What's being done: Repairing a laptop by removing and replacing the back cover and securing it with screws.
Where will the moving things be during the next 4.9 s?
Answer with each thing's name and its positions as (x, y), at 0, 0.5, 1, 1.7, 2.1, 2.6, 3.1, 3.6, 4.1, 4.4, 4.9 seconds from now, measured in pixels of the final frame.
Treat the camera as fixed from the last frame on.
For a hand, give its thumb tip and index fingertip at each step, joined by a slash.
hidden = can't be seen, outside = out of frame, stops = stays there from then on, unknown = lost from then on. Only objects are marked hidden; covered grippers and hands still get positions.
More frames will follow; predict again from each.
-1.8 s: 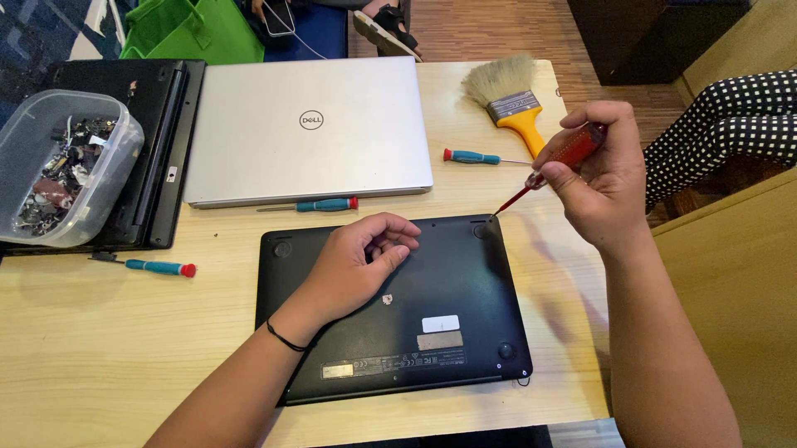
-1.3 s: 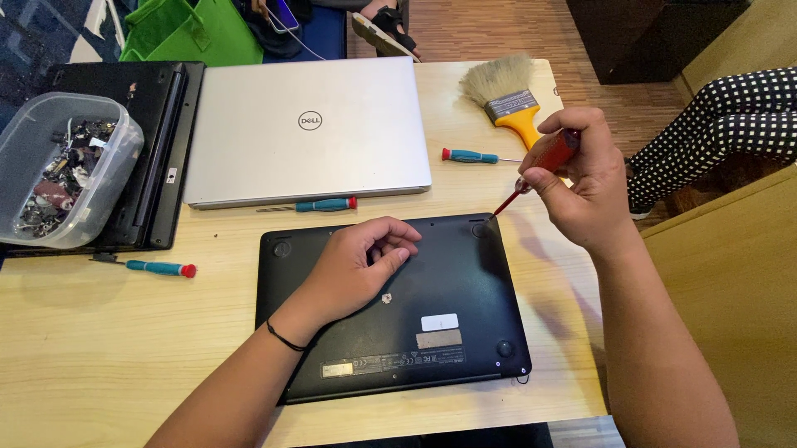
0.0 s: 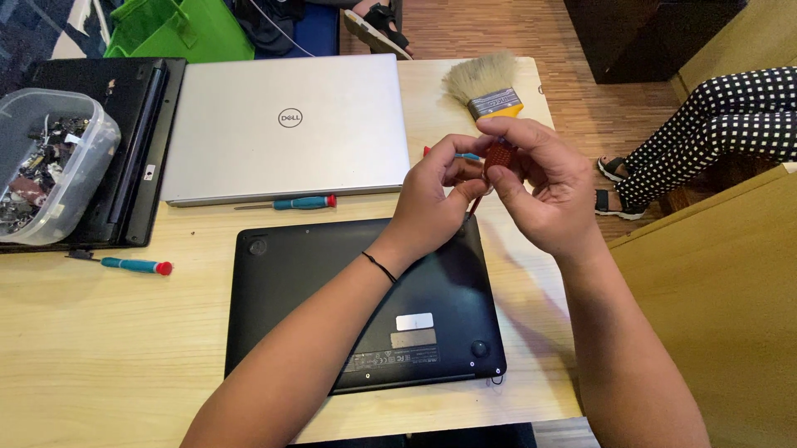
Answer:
red-handled screwdriver: (494, 165) (490, 168) (495, 172) (527, 155) (532, 154) (530, 155) (536, 150) (526, 155) (536, 153) (538, 154) (543, 154)
left hand: (490, 182)/(488, 154) (491, 184)/(486, 155) (487, 189)/(490, 173) (463, 195)/(473, 196) (465, 212)/(473, 200) (467, 207)/(471, 204) (378, 115)/(375, 113) (173, 221)/(182, 212) (167, 236)/(185, 238) (176, 232)/(188, 235) outside
right hand: (484, 163)/(484, 126) (479, 168)/(481, 130) (479, 169)/(486, 143) (535, 128)/(555, 96) (545, 125)/(564, 104) (545, 122)/(563, 101) (556, 125)/(570, 110) (537, 131)/(557, 114) (550, 130)/(558, 114) (552, 131)/(560, 115) (559, 131)/(566, 115)

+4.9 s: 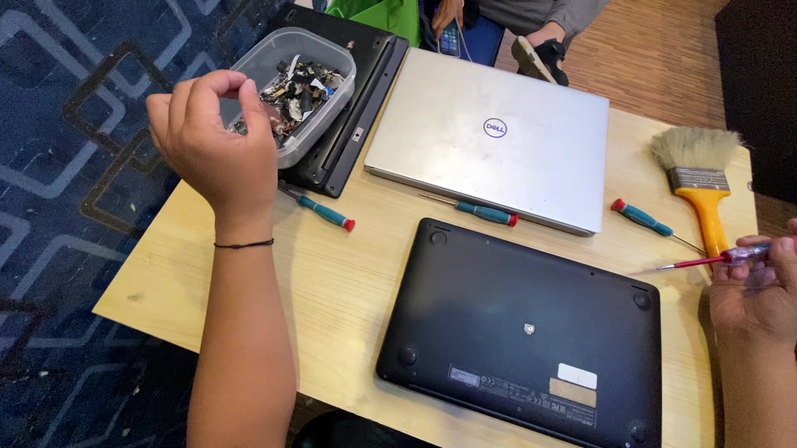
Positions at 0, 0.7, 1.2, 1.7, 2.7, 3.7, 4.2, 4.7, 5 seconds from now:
red-handled screwdriver: (741, 255) (698, 252) (614, 180) (537, 187) hidden (486, 204) (482, 206) (468, 206) (467, 205)
clear plastic tub of small parts: (294, 95) (294, 95) (294, 94) (298, 93) (444, 194) (446, 243) (446, 239) (448, 243) (450, 250)
left hand: (240, 84)/(241, 85) (271, 115)/(276, 113) (284, 117)/(292, 122) (261, 100)/(281, 102) (377, 145)/(392, 145) (398, 202)/(406, 194) (402, 199)/(436, 180) (392, 205)/(404, 219) (410, 225)/(410, 229)
right hand: (779, 240)/(791, 226) (731, 233)/(745, 218) (641, 150)/(660, 134) (562, 181)/(563, 163) (506, 217)/(511, 219) (505, 208)/(501, 208) stops

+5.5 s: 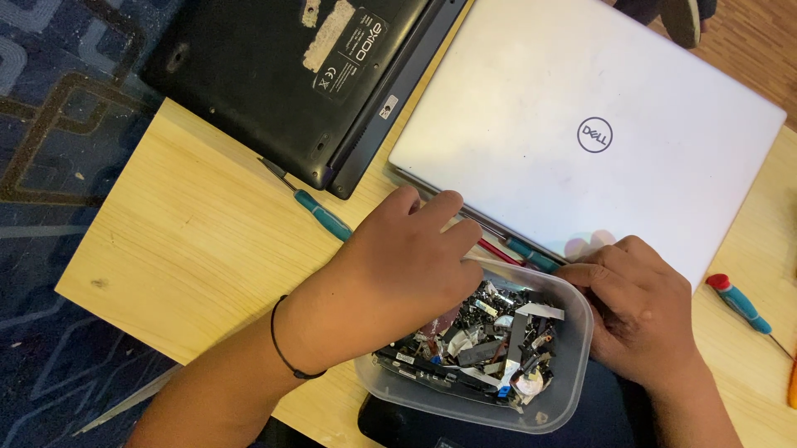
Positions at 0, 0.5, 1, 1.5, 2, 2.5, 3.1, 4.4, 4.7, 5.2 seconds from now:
red-handled screwdriver: (517, 261) (512, 262) hidden hidden hidden (577, 313) (585, 308) outside outside outside
clear plastic tub of small parts: (474, 342) (476, 345) (472, 364) (474, 371) (470, 319) (446, 261) (268, 69) (254, 41) stops
left hand: (431, 254)/(440, 285) (453, 274)/(464, 274) (471, 302)/(486, 305) (497, 314)/(501, 311) (439, 260)/(452, 275) (408, 201)/(413, 215) (178, 42)/(203, 32) (510, 335)/(502, 335) (508, 330)/(500, 329) (506, 329)/(500, 330)
right hand: (562, 288)/(554, 278) (568, 285)/(560, 285) (570, 329)/(563, 293) (566, 305)/(571, 293) (573, 320)/(574, 298) (592, 335)/(595, 303) (597, 327)/(586, 291) outside outside outside

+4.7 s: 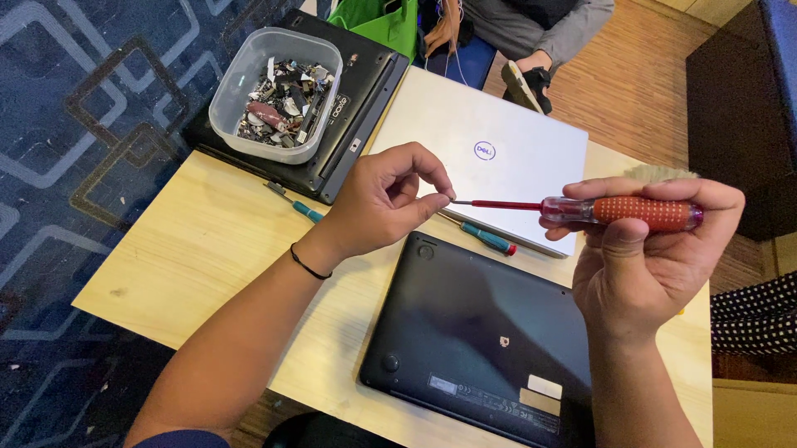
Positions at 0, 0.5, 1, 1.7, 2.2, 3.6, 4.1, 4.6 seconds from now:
red-handled screwdriver: (579, 212) (575, 212) (577, 216) (577, 227) (541, 212) (462, 219) (442, 200) (422, 209)
left hand: (448, 200)/(442, 192) (448, 205)/(443, 196) (448, 206)/(443, 197) (450, 214)/(450, 206) (429, 216)/(446, 202) (426, 236)/(434, 213) (437, 222)/(436, 196) (433, 215)/(432, 208)
right hand: (632, 227)/(666, 198) (625, 231)/(657, 198) (627, 235)/(661, 200) (562, 224)/(696, 209) (526, 213)/(614, 180) (462, 230)/(495, 169) (432, 202)/(416, 159) (408, 200)/(398, 190)

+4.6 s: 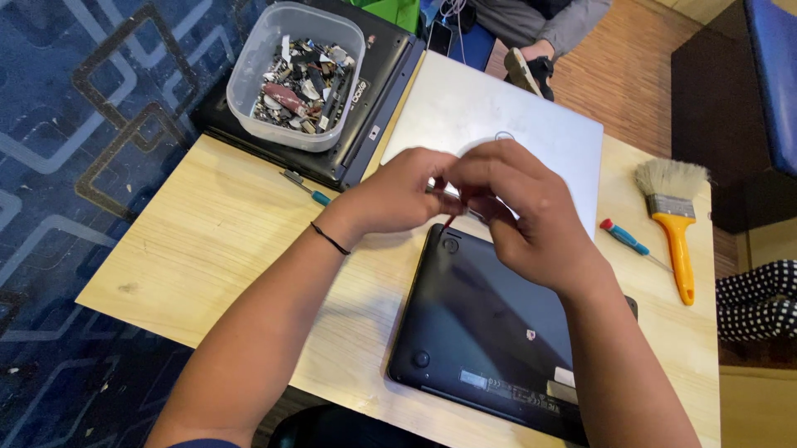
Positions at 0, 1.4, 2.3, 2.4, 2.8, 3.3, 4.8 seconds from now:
red-handled screwdriver: (463, 203) (479, 189) (557, 155) (568, 155) (528, 186) (529, 182) (544, 176)
small teal screwdriver with red cap: (516, 230) (516, 230) (516, 230) (516, 230) (516, 230) (516, 230) (525, 253)
left hand: (467, 209)/(468, 201) (475, 223)/(503, 147) (459, 196)/(461, 199) (447, 167)/(448, 169) (327, 83)/(335, 76) (311, 83)/(315, 80) (512, 258)/(513, 243)
right hand: (457, 193)/(449, 183) (460, 192)/(462, 154) (573, 132)/(628, 93) (592, 123)/(635, 96) (540, 136)/(538, 123) (540, 142)/(542, 120) (568, 137)/(567, 118)

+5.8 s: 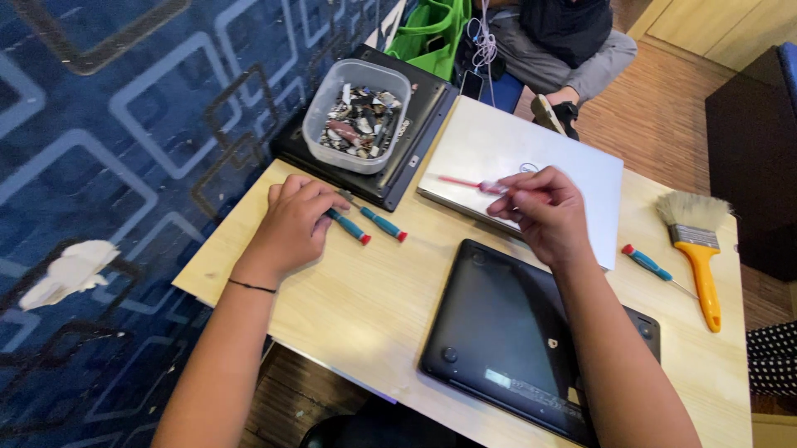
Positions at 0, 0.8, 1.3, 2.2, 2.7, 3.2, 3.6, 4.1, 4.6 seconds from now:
red-handled screwdriver: (494, 188) (348, 218) stops
small teal screwdriver with red cap: (346, 225) (336, 222) (336, 222) (336, 222) (336, 222) (336, 222) (336, 222) (324, 238) (338, 244)
small teal screwdriver with red cap: (650, 265) (650, 265) (650, 265) (494, 230) (353, 216) (344, 216) (342, 219) (332, 226) (339, 228)
left hand: (331, 224)/(344, 211) (319, 216)/(328, 196) (339, 225)/(347, 201) (317, 208)/(338, 188) (308, 202)/(329, 185) (306, 200)/(326, 189) (309, 201)/(327, 195) (316, 200)/(323, 196) (326, 211)/(333, 202)
right hand: (513, 196)/(524, 187) (365, 244)/(353, 233) (522, 235)/(502, 207) (512, 231)/(526, 225) (369, 230)/(370, 225) (354, 243)/(351, 240) (358, 251)/(355, 243) (336, 274)/(339, 266) (502, 262)/(480, 239)

